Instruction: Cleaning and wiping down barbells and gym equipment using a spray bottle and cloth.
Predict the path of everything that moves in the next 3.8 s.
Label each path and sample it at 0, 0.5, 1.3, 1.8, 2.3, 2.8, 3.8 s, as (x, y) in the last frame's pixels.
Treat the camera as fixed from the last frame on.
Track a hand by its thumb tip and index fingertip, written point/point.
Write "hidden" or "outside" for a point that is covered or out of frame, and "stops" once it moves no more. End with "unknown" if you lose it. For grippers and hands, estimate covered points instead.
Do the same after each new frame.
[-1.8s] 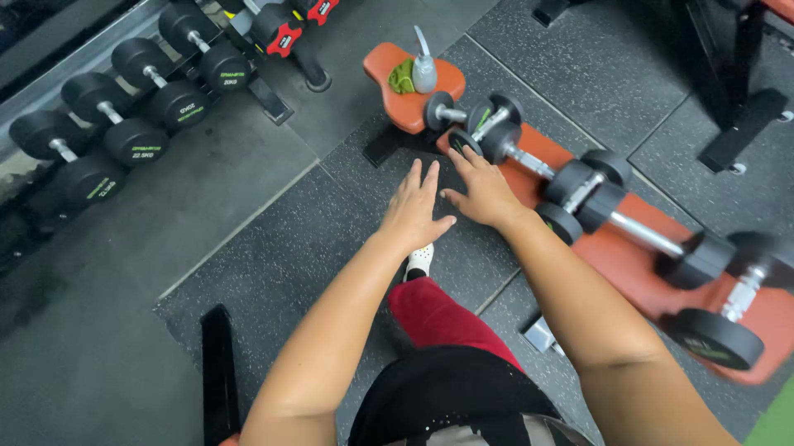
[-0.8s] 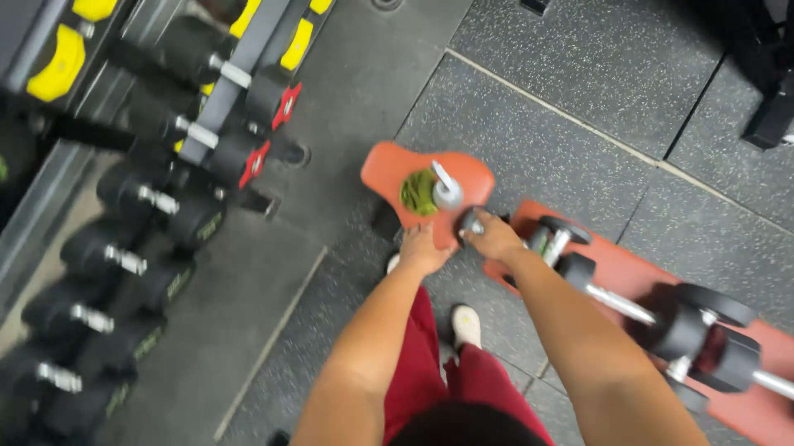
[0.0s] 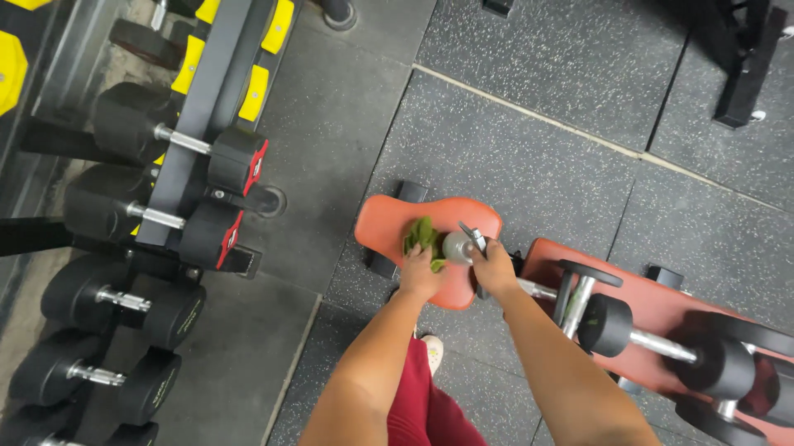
silver ribbed spray bottle: (462, 247) (464, 294) (94, 59) outside outside outside outside
green cloth: (422, 238) (442, 252) outside outside outside outside outside
left hand: (446, 269)/(427, 244) (473, 319)/(464, 281) (13, 48)/(76, 24) outside outside outside outside
right hand: (470, 247)/(478, 246) (464, 307)/(467, 293) (48, 189)/outside outside outside outside outside

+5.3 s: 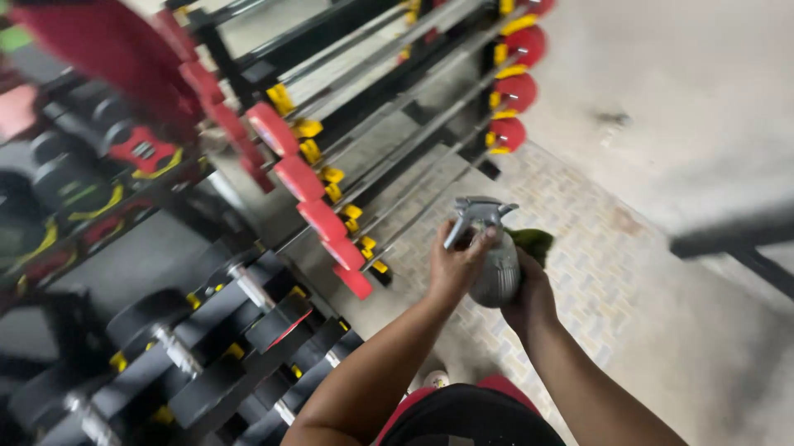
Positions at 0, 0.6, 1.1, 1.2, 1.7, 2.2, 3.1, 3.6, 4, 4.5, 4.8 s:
silver ribbed spray bottle: (491, 263) (464, 169) (424, 162) (409, 164) (358, 159) (358, 150) (361, 142) (356, 150) (355, 144) (342, 141) (344, 141)
green cloth: (531, 245) (501, 144) (441, 133) (424, 122) (321, 94) (329, 89) (304, 93) (294, 114) (335, 82) (349, 78) (317, 96)
left hand: (491, 232)/(473, 227) (464, 147)/(404, 143) (413, 137)/(375, 129) (394, 139)/(363, 129) (345, 121)/(341, 126) (332, 104)/(343, 120) (334, 109)/(338, 118) (329, 115)/(331, 130) (334, 113)/(333, 122) (327, 107)/(325, 117) (333, 106)/(328, 112)
right hand: (520, 251)/(503, 243) (505, 158)/(498, 142) (445, 128)/(438, 121) (426, 115)/(419, 105) (338, 110)/(314, 88) (345, 90)/(323, 85) (308, 96)/(291, 93) (302, 115)/(287, 105) (351, 87)/(332, 81) (366, 83)/(346, 80) (330, 108)/(312, 97)

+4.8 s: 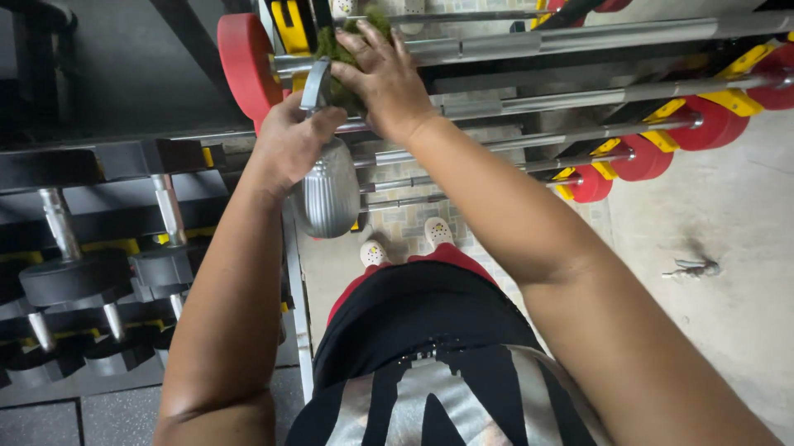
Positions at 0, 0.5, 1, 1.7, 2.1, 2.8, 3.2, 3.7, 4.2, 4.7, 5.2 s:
silver ribbed spray bottle: (325, 173) (299, 187) (289, 186) (363, 211) (340, 226) (261, 195) (226, 177) (235, 175) (217, 157) (238, 149) (229, 156)
green cloth: (351, 52) (315, 65) (359, 42) (399, 60) (544, 36) (357, 67) (316, 26) (418, 47) outside outside outside
left hand: (338, 115)/(336, 108) (312, 126)/(310, 113) (303, 123)/(302, 117) (379, 151)/(370, 137) (341, 166)/(332, 155) (286, 129)/(281, 117) (255, 115)/(263, 99) (266, 119)/(271, 105) (230, 83)/(239, 68) (250, 71)/(250, 56) (247, 81)/(245, 69)
right hand: (362, 81)/(341, 52) (354, 83)/(310, 60) (379, 67)/(354, 32) (414, 97)/(386, 71) (541, 53)/(569, 16) (353, 58)/(344, 54) (331, 71)/(309, 23) (405, 81)/(399, 41) outside outside outside

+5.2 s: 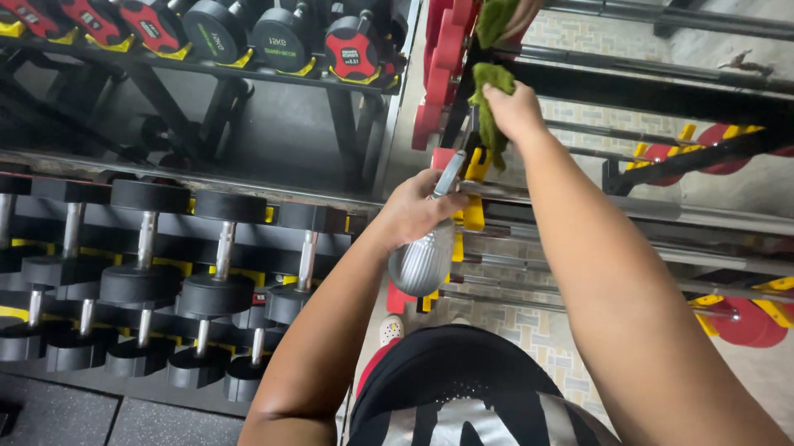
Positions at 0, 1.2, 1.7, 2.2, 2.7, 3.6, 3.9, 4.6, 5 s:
silver ribbed spray bottle: (423, 248) (374, 257) (354, 265) (353, 259) (360, 259) (358, 270) (356, 267) (351, 257) (358, 254)
green cloth: (491, 99) (441, 162) (463, 163) (417, 190) (413, 169) (429, 215) (440, 233) (435, 164) (414, 170)
left hand: (462, 202)/(454, 189) (408, 216)/(411, 205) (380, 223)/(381, 212) (384, 217)/(387, 202) (392, 217)/(394, 205) (392, 234)/(399, 213) (386, 229)/(394, 217) (382, 214)/(384, 204) (388, 212)/(389, 203)
right hand: (484, 88)/(489, 90) (428, 199)/(447, 167) (412, 175)/(421, 163) (434, 214)/(412, 193) (421, 200)/(417, 166) (463, 204)/(444, 187) (473, 212)/(447, 201) (406, 208)/(419, 188) (424, 193)/(419, 177)

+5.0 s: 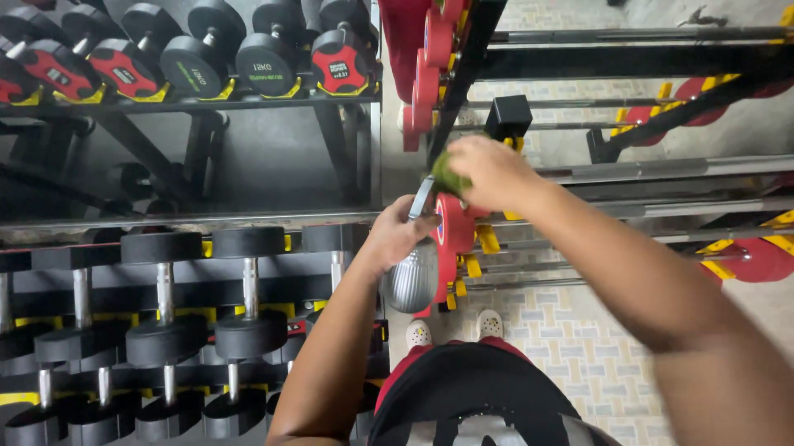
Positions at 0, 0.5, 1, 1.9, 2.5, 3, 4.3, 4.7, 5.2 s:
silver ribbed spray bottle: (411, 268) (425, 278) (454, 286) (585, 301) (640, 293) (659, 253) (755, 208) (728, 239) (735, 244)
green cloth: (452, 173) (475, 185) (519, 176) (685, 168) (752, 166) (730, 146) outside (708, 179) (766, 156)
left hand: (436, 220)/(431, 211) (459, 234)/(456, 217) (491, 245)/(488, 233) (621, 254)/(600, 246) (689, 247)/(664, 236) (727, 215)/(702, 206) outside/(778, 162) (752, 189)/(721, 181) (769, 194)/(733, 183)
right hand: (465, 195)/(458, 179) (494, 213)/(483, 179) (528, 205)/(522, 167) (694, 179)/(695, 157) (776, 184)/(765, 158) (734, 162)/(738, 143) outside (692, 153)/(678, 156) (743, 178)/(732, 164)

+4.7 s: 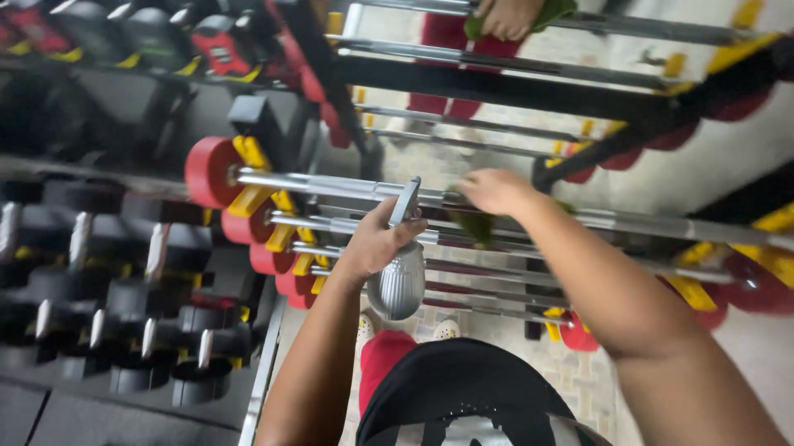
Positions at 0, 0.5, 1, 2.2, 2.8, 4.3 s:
silver ribbed spray bottle: (397, 271) (412, 279) (418, 284) (522, 283) (568, 304) (513, 288)
green cloth: (478, 216) (491, 199) (528, 193) (705, 199) (700, 215) (686, 207)
left hand: (420, 225)/(417, 214) (442, 234)/(437, 219) (465, 249)/(462, 241) (579, 254)/(569, 240) (615, 265)/(599, 250) (577, 272)/(571, 257)
right hand: (456, 185)/(462, 187) (473, 218)/(456, 200) (510, 191)/(516, 189) (697, 206)/(709, 203) (707, 195)/(705, 201) (660, 212)/(694, 204)

